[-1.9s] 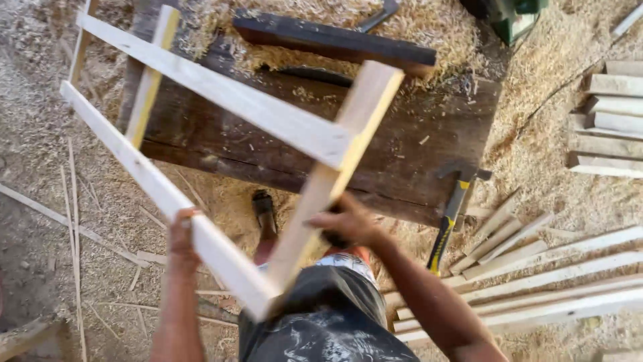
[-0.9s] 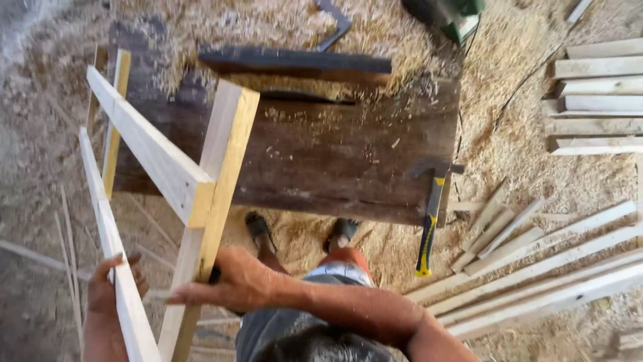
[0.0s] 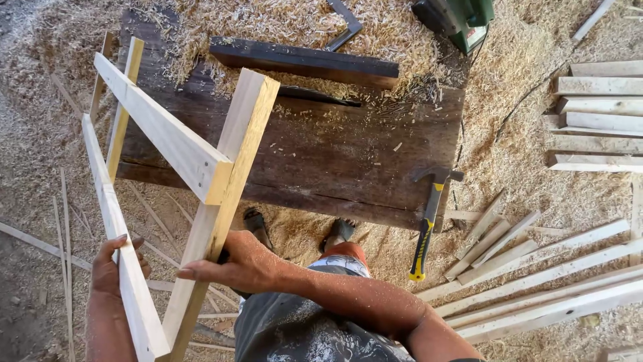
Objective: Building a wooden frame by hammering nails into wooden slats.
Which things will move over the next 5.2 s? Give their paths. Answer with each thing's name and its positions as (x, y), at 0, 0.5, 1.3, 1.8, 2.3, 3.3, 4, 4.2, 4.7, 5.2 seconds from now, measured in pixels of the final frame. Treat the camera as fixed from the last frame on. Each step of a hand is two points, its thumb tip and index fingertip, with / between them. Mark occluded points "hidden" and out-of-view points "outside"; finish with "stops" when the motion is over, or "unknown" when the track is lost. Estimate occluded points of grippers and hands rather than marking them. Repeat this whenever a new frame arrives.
ladder-like wooden frame: (120, 129) (119, 132) (124, 131) (128, 134) (126, 128) (130, 140) (132, 137) (143, 141) (183, 151) (180, 153)
black tape measure: (223, 257) (226, 255) (243, 238) (231, 235) (229, 229) (235, 241) (313, 219) (349, 233) hidden hidden
left hand: (122, 238)/(141, 242) (126, 239)/(142, 242) (132, 231)/(134, 232) (130, 229)/(148, 237) (129, 224)/(150, 233) (136, 232)/(156, 240) (186, 226)/(192, 227) (221, 225)/(225, 228) (288, 229)/(291, 237) (287, 228)/(288, 237)
right hand: (186, 277)/(194, 264) (190, 273)/(199, 262) (209, 243)/(214, 237) (197, 244)/(201, 229) (197, 242)/(202, 233) (204, 252)/(211, 243) (294, 217)/(296, 215) (336, 217)/(335, 215) (387, 212)/(396, 224) (379, 218)/(391, 226)

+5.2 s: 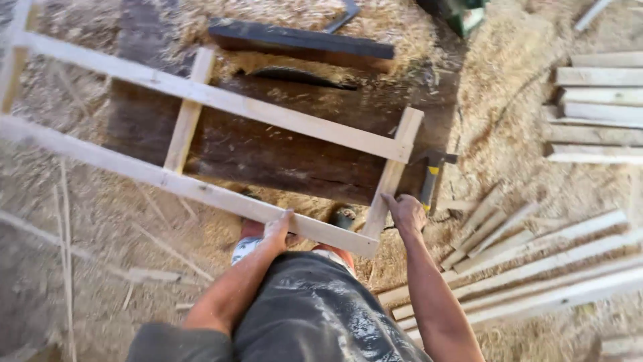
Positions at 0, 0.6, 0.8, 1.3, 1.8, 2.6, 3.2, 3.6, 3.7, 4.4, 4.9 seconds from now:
ladder-like wooden frame: (185, 131) (172, 135) (169, 115) (169, 115) (169, 115) (160, 141) (184, 133) (200, 128) (203, 116) stops
black tape measure: hidden (393, 213) (388, 199) (323, 152) (315, 155) stops
left hand: (291, 208)/(291, 218) (274, 225)/(272, 234) (254, 215)/(253, 226) (204, 211)/(209, 220) (227, 193)/(234, 201) (214, 182)/(221, 184) (200, 178)/(201, 180) (208, 174)/(212, 175) (207, 168)/(212, 167) (202, 180)/(209, 179) (198, 177)/(201, 179)
right hand: (381, 195)/(393, 204) (393, 188)/(400, 204) (389, 173)/(393, 191) (312, 145)/(332, 138) (375, 162)/(387, 167) (379, 211)/(388, 220) (382, 247)/(407, 257) (327, 290)/(351, 297) (314, 303)/(337, 311) (286, 243)/(300, 240) (297, 252)/(304, 255)

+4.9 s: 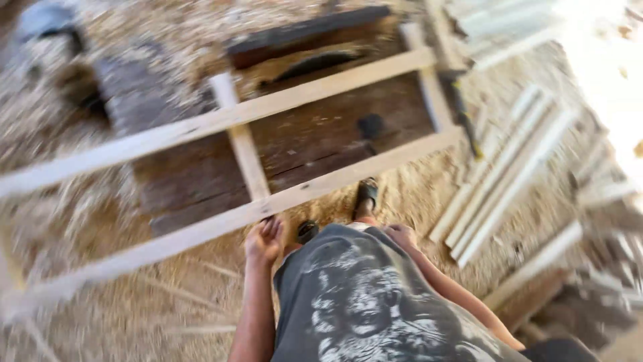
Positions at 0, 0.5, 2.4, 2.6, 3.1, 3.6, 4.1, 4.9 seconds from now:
long pale wooden slat: (499, 169) (499, 169) (499, 169) (499, 169) (512, 183) (607, 152) (480, 201) (538, 172)
right hand: (384, 227)/(388, 228) (379, 232)/(382, 234) (435, 256)/(429, 261) (434, 249)/(431, 251) (452, 237)/(449, 240) (528, 226)/(544, 226) (576, 304)/(575, 305) (519, 275)/(508, 259)

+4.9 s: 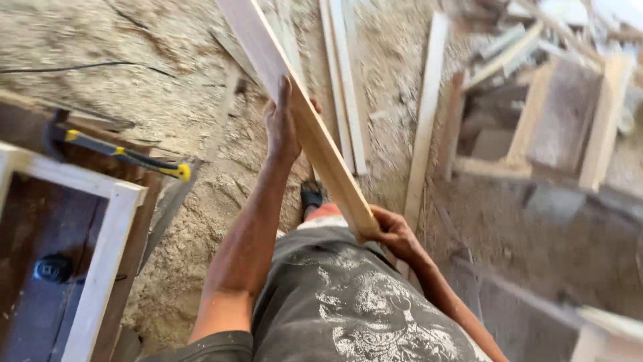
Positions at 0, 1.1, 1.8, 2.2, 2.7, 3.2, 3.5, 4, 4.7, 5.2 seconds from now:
black tape measure: (53, 268) (53, 268) (53, 268) (53, 268) (53, 268) (53, 268) (96, 222) (123, 196) outside hidden
long pale wooden slat: (296, 106) (217, 166) (149, 283) (111, 296) (93, 305) (73, 309) (62, 315) (99, 292) (78, 310) (51, 296)
left hand: (285, 82)/(298, 93) (161, 286)/(112, 269) (147, 317)/(122, 309) (125, 321)/(109, 311) (134, 306)/(122, 300) (152, 208)/(144, 216) (142, 202)/(131, 209) (155, 173)/(152, 204) (18, 167)/outside (138, 183)/(100, 167)
right hand: (365, 232)/(360, 207) outside (216, 54)/(210, 54) (184, 83)/(187, 80) (161, 98)/(154, 83) (149, 107)/(126, 94) (154, 121)/(132, 104) (159, 112)/(136, 95) (157, 121)/(134, 100) (161, 99)/(160, 92)

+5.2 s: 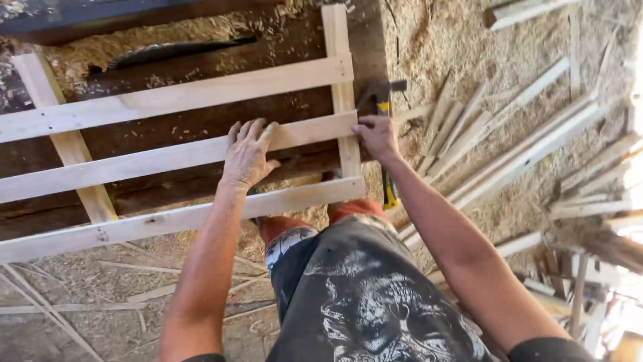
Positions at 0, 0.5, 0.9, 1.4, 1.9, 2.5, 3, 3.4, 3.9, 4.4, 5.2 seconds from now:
long pale wooden slat: (100, 172) (115, 173) (113, 189) (110, 187) (124, 188) (128, 178) (118, 185) (104, 185) (131, 169) (125, 159) (115, 176)
left hand: (274, 159)/(271, 119) (255, 154)/(269, 129) (255, 159)/(267, 133) (298, 163)/(292, 125) (337, 147)/(332, 119) (336, 145)/(331, 115) (334, 151)/(329, 119) (231, 259)/(210, 251) (219, 245)/(209, 244) (190, 155)/(189, 157) (287, 193)/(279, 186)
right hand: (356, 128)/(359, 120) (356, 133)/(360, 128) (355, 131)/(359, 127) (356, 132)/(359, 129) (359, 133)/(359, 130) (357, 127)/(356, 121) (354, 127)/(354, 124) (351, 131)/(350, 129) (371, 114)/(372, 108) (373, 108)/(378, 107) (368, 128)/(369, 125)

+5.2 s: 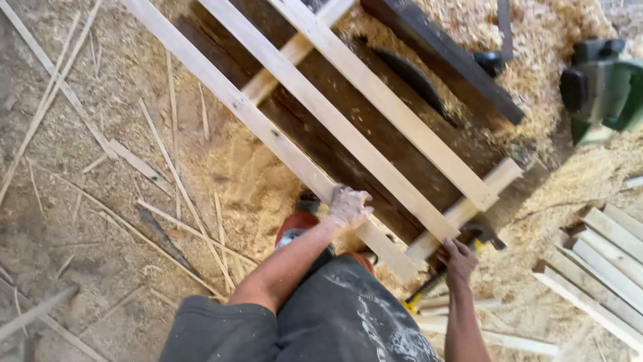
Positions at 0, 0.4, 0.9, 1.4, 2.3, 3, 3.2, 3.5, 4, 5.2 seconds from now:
long pale wooden slat: (286, 73) (298, 82) (315, 112) (300, 105) (273, 79) (277, 82) (291, 79) (288, 81) (290, 82) (313, 59)
left hand: (371, 209)/(369, 199) (403, 250)/(398, 233) (397, 228)/(401, 217) (399, 232)/(404, 222) (397, 236)/(404, 224) (401, 235)/(406, 224) (403, 240)/(407, 225) (399, 240)/(407, 226) (399, 239)/(406, 225) (441, 188)/(434, 186)
right hand: (448, 237)/(448, 236) (430, 223)/(427, 222) (423, 222)/(420, 220) (423, 223)/(421, 225) (423, 227)/(421, 227) (422, 225)/(420, 226) (423, 227)/(421, 228) (421, 228)/(419, 230) (424, 228)/(421, 229) (508, 134)/(509, 133)

